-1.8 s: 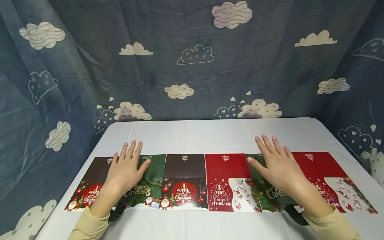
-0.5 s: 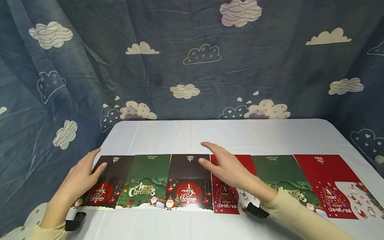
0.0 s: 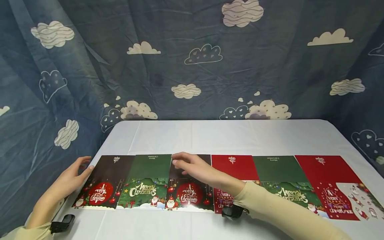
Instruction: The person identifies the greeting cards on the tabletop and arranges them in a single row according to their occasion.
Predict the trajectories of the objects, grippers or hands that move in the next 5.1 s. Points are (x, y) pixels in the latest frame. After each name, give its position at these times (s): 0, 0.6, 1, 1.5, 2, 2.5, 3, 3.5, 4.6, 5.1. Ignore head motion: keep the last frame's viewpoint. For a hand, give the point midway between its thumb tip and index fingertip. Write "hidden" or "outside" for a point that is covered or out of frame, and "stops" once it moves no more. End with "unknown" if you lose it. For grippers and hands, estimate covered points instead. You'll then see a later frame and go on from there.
dark brown Christmas card: (106, 181) (106, 181) (106, 181) (106, 181) (106, 181) (102, 181) (102, 180) (103, 176) (116, 149) (124, 141)
left hand: (100, 162) (96, 165) (91, 162) (92, 163) (92, 162) (96, 168) (97, 171) (97, 166) (107, 146) (115, 138)
right hand: (178, 160) (150, 164) (139, 165) (133, 168) (135, 166) (135, 167) (135, 167) (135, 165) (144, 140) (149, 133)

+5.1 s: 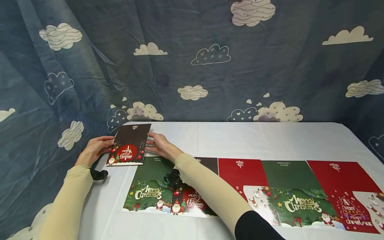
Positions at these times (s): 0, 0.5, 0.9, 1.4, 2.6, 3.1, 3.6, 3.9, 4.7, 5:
left hand: (121, 139) (123, 136) (122, 136) (120, 139) (121, 138) (120, 137) (120, 131) (127, 135) (158, 155) (169, 163)
right hand: (155, 134) (156, 129) (156, 129) (155, 130) (157, 132) (156, 132) (162, 124) (170, 123) (202, 141) (216, 151)

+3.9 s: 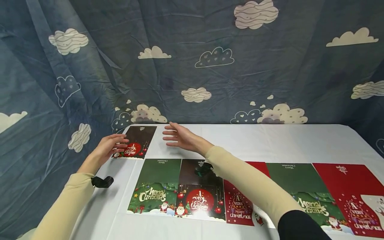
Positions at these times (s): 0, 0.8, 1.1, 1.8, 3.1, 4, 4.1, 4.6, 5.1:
dark brown Christmas card: (201, 187) (201, 187) (201, 187) (201, 187) (206, 188) (205, 183) (205, 182) (200, 171) (186, 158)
left hand: (132, 136) (162, 157) (173, 165) (179, 172) (183, 176) (183, 176) (183, 176) (179, 166) (169, 154)
right hand: (173, 125) (206, 143) (220, 152) (232, 172) (232, 170) (227, 172) (228, 171) (223, 163) (210, 150)

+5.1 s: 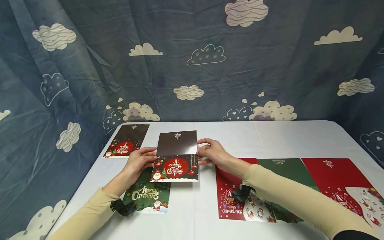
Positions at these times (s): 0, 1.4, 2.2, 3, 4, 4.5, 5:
dark brown Christmas card: (176, 155) (157, 139) stops
left hand: (162, 152) (145, 136) (145, 132) (144, 134) (131, 165) (132, 172) (133, 177)
right hand: (203, 148) (181, 133) (183, 134) (183, 135) (185, 168) (179, 177) (179, 179)

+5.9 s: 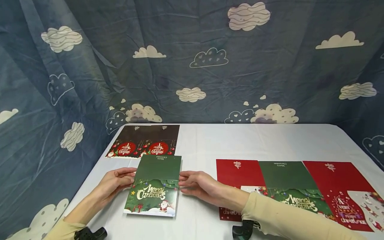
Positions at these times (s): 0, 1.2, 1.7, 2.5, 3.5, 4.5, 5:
green Merry Christmas card: (155, 183) (186, 147) (191, 140) (194, 140) stops
left hand: (142, 173) (172, 141) (178, 133) (179, 131) (180, 132) (197, 144) (229, 163)
right hand: (187, 177) (212, 138) (215, 133) (216, 135) (220, 134) (251, 140) (284, 154)

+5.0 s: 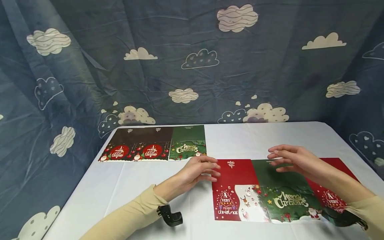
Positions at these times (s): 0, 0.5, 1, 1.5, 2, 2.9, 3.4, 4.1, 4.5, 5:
left hand: (222, 163) (252, 175) (264, 178) (264, 178) (266, 177) (271, 177) (265, 176) stops
right hand: (275, 152) (306, 168) (312, 173) (311, 176) (309, 179) (309, 180) (310, 180) (311, 178) (313, 174) (311, 176)

